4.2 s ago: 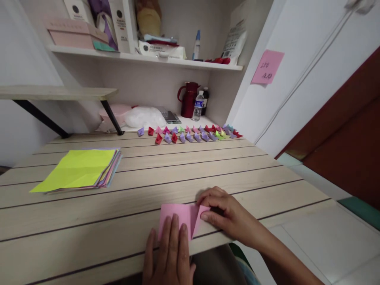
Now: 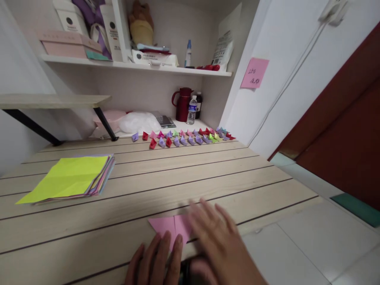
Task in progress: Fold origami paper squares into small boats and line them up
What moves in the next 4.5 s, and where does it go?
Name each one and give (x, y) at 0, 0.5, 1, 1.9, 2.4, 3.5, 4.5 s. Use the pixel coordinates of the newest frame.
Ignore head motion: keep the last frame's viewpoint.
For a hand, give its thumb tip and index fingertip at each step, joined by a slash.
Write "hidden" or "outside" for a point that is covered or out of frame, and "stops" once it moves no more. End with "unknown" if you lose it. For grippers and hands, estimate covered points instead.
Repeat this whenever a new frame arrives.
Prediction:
pink origami paper: (175, 229) (176, 233) (162, 224) (166, 181) (162, 179) (172, 181) (173, 193)
right hand: (193, 246)/(184, 217) (206, 249)/(199, 226) (214, 185)/(205, 183) (174, 170)/(163, 165) (175, 195)/(164, 152) (166, 186)/(172, 144) (170, 187)/(175, 178)

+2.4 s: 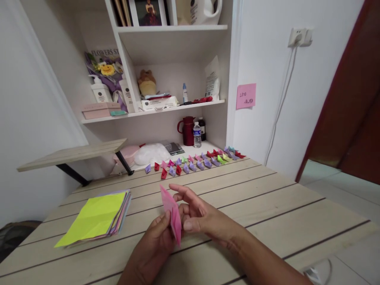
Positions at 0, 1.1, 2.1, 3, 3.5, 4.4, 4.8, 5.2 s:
pink origami paper: (173, 215) (183, 216) (186, 228) (201, 254) (206, 258) outside stops
left hand: (177, 213)/(182, 203) (179, 213)/(187, 208) (158, 222)/(156, 220) (185, 256)/(192, 237) (189, 260)/(196, 251) outside outside outside
right hand: (184, 232)/(172, 188) (177, 222)/(180, 178) (183, 222)/(187, 212) (220, 250)/(210, 242) (230, 259)/(208, 252) outside/(212, 282) (223, 280)/(216, 276) (213, 272)/(218, 273)

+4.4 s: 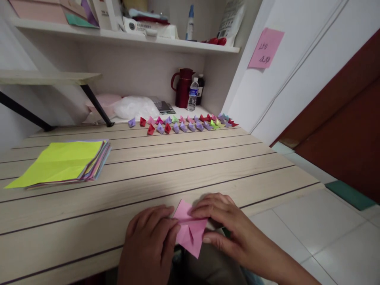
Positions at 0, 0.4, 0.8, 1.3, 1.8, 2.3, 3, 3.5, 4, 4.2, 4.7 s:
pink origami paper: (190, 227) (190, 227) (188, 228) (186, 227) (189, 224) (190, 224) (194, 239) (196, 247) (185, 225) (181, 220) (177, 225)
left hand: (174, 229)/(179, 226) (174, 225)/(179, 225) (174, 223)/(176, 224) (164, 235)/(171, 217) (187, 248)/(191, 226) (179, 240)/(191, 221) (175, 254)/(190, 232) unknown
right hand: (202, 243)/(192, 219) (201, 217)/(195, 215) (191, 212)/(196, 213) (191, 211)/(195, 212) (200, 207)/(189, 191) (201, 216)/(187, 208) (203, 231)/(190, 223) (194, 229)/(200, 223) (168, 215)/(168, 220) (171, 200)/(154, 184) (184, 240)/(178, 225)

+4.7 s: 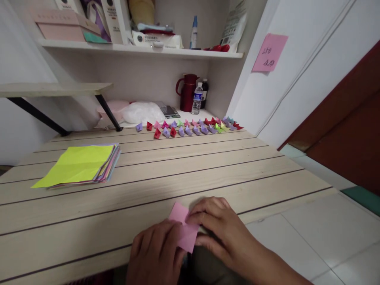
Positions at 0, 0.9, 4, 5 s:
pink origami paper: (185, 226) (181, 214) (194, 232) (190, 238)
left hand: (176, 243)/(180, 226) (173, 221)/(172, 207) unknown
right hand: (192, 240)/(186, 226) (189, 209)/(191, 212) (193, 214)/(192, 213) (191, 215)/(191, 221)

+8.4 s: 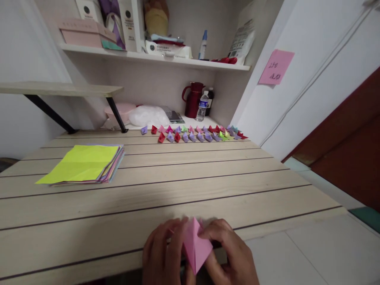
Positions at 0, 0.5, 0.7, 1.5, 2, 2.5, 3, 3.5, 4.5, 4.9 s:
pink origami paper: (197, 245) (189, 236) (190, 238) (191, 240) (194, 246) (195, 241) stops
left hand: (178, 250)/(186, 223) (172, 235)/(170, 225) (172, 240)/(180, 226) (174, 246)/(184, 235) (184, 275)/(187, 241) (184, 254)/(189, 232) (183, 252)/(186, 233) (181, 241)/(186, 230) (182, 241)/(181, 237) (181, 243)/(178, 226)
right hand: (208, 245)/(200, 243) (205, 236)/(197, 232) (204, 237)/(196, 234) (205, 237)/(193, 232) (206, 267)/(197, 236) (216, 250)/(202, 235) (207, 249)/(198, 229) (203, 229)/(200, 233) (206, 231)/(197, 233) (206, 232)/(198, 235)

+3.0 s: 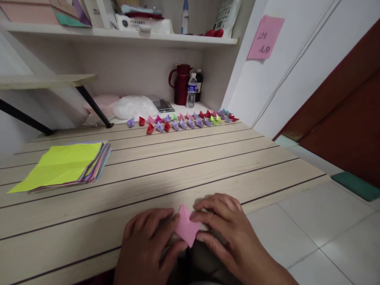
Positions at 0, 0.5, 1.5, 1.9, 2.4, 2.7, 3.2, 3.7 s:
left hand: (177, 239)/(178, 221) (174, 229)/(178, 218) (175, 229)/(174, 225) (173, 232)/(170, 216) (174, 234)/(180, 218) (173, 230)/(181, 216) (175, 228)/(175, 212) (169, 235)/(181, 220)
right hand: (199, 233)/(188, 216) (194, 215)/(191, 219) (196, 216)/(188, 220) (197, 217)/(189, 222) (194, 217)/(190, 219) (192, 213)/(196, 217) (191, 213)/(188, 203) (194, 214)/(190, 205)

